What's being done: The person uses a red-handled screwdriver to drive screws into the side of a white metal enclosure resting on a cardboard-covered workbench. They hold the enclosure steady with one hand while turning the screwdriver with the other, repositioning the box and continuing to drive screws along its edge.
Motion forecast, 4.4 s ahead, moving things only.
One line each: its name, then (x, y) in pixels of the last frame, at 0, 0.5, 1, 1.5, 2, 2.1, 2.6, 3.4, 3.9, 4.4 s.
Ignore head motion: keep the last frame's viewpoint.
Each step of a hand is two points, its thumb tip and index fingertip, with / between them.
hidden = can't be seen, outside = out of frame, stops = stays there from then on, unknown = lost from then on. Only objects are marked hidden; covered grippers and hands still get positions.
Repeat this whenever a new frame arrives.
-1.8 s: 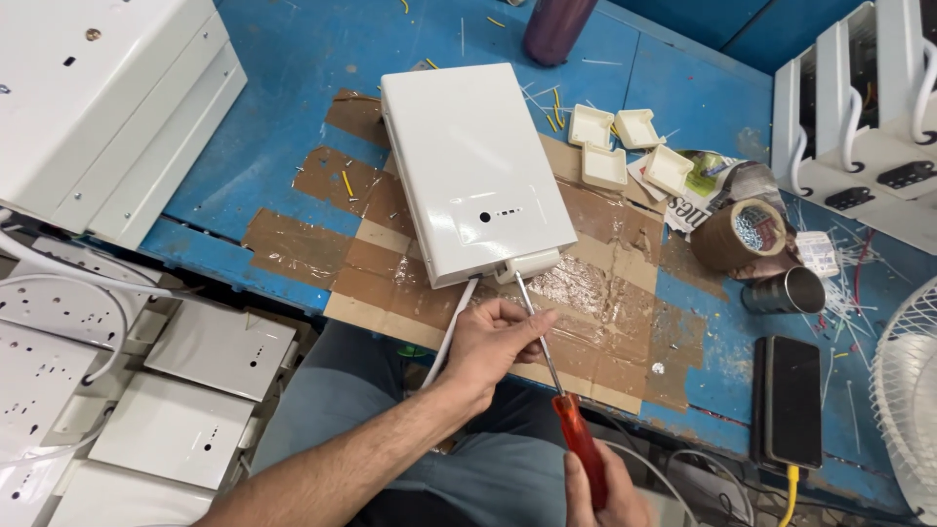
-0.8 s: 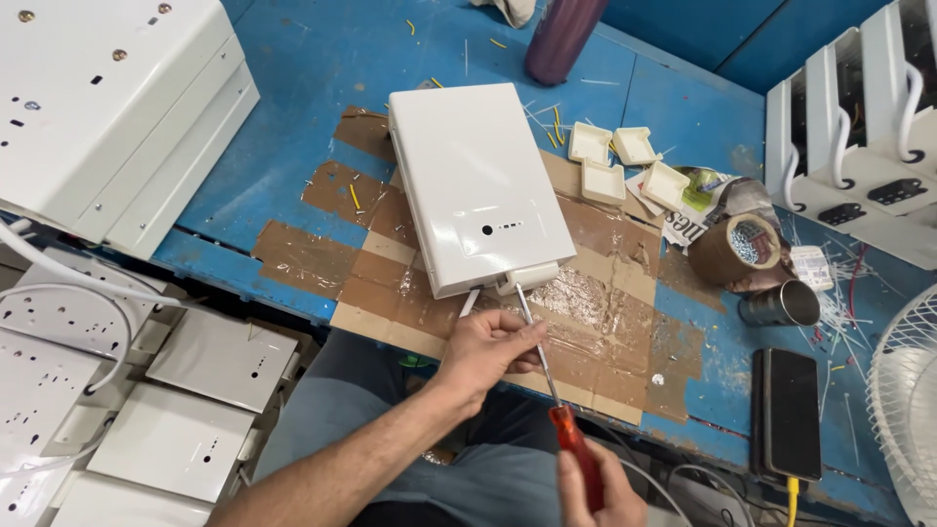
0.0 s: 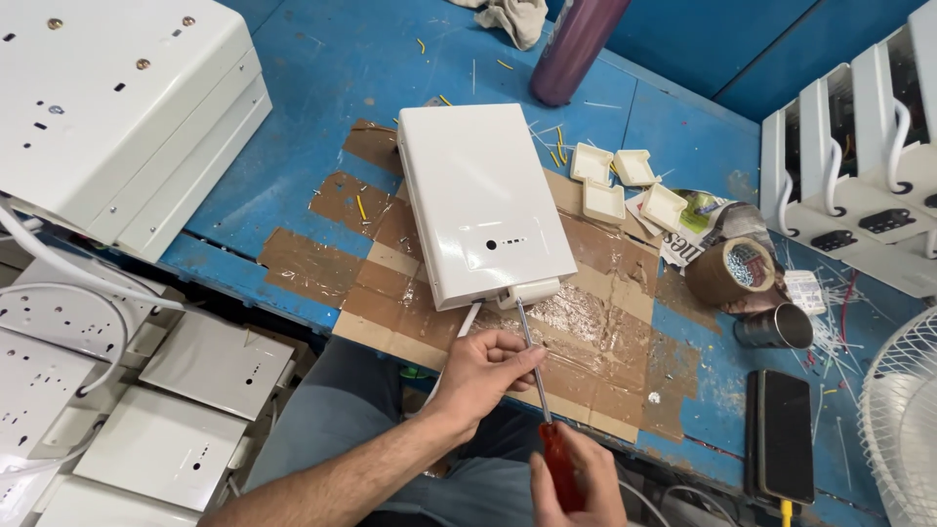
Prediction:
right hand: (546, 464)/(571, 427) (569, 471)/(586, 443) (563, 470)/(570, 443) (572, 460)/(586, 427) (553, 462)/(569, 432) (557, 464)/(576, 432) (556, 461)/(577, 429) (578, 457)/(560, 443) (554, 463)/(574, 438) (584, 457)/(541, 428)

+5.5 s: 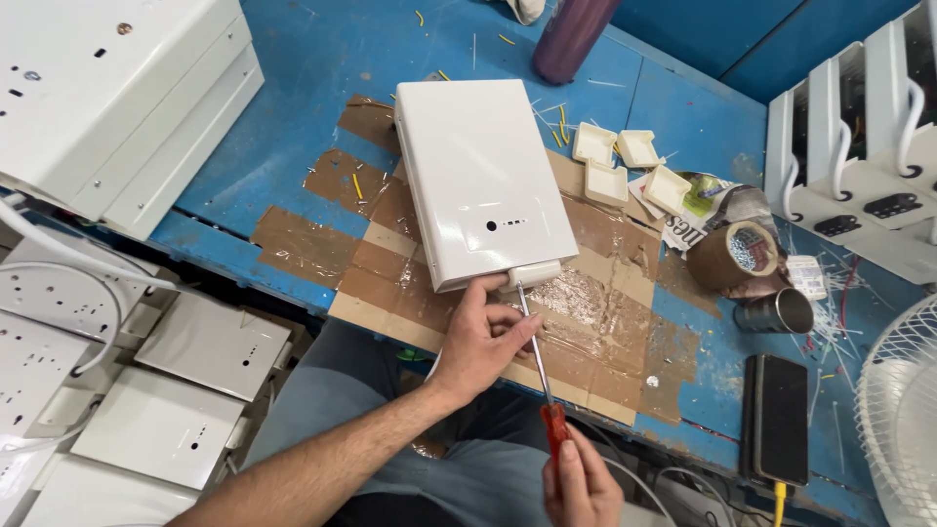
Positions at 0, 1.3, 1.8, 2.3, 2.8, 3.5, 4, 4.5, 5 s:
right hand: (572, 450)/(530, 429) (558, 444)/(555, 421) (549, 443)/(558, 421) (570, 439)/(566, 418) (574, 435)/(556, 413) (559, 435)/(578, 404) (554, 441)/(555, 419) (578, 438)/(533, 431) (561, 442)/(572, 412)

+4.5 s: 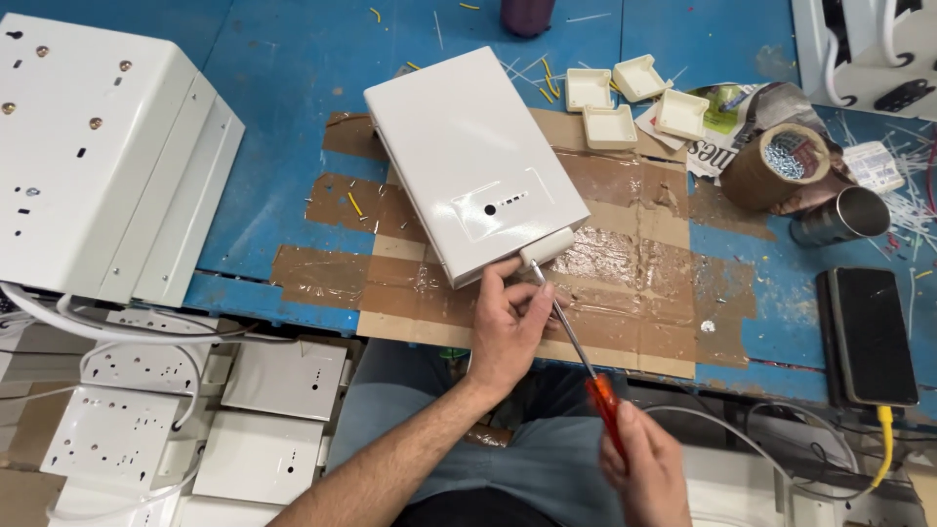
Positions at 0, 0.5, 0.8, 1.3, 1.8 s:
right hand: (625, 409)/(576, 409) (608, 414)/(616, 381) (597, 412)/(617, 382) (600, 417)/(617, 384) (613, 411)/(613, 386)

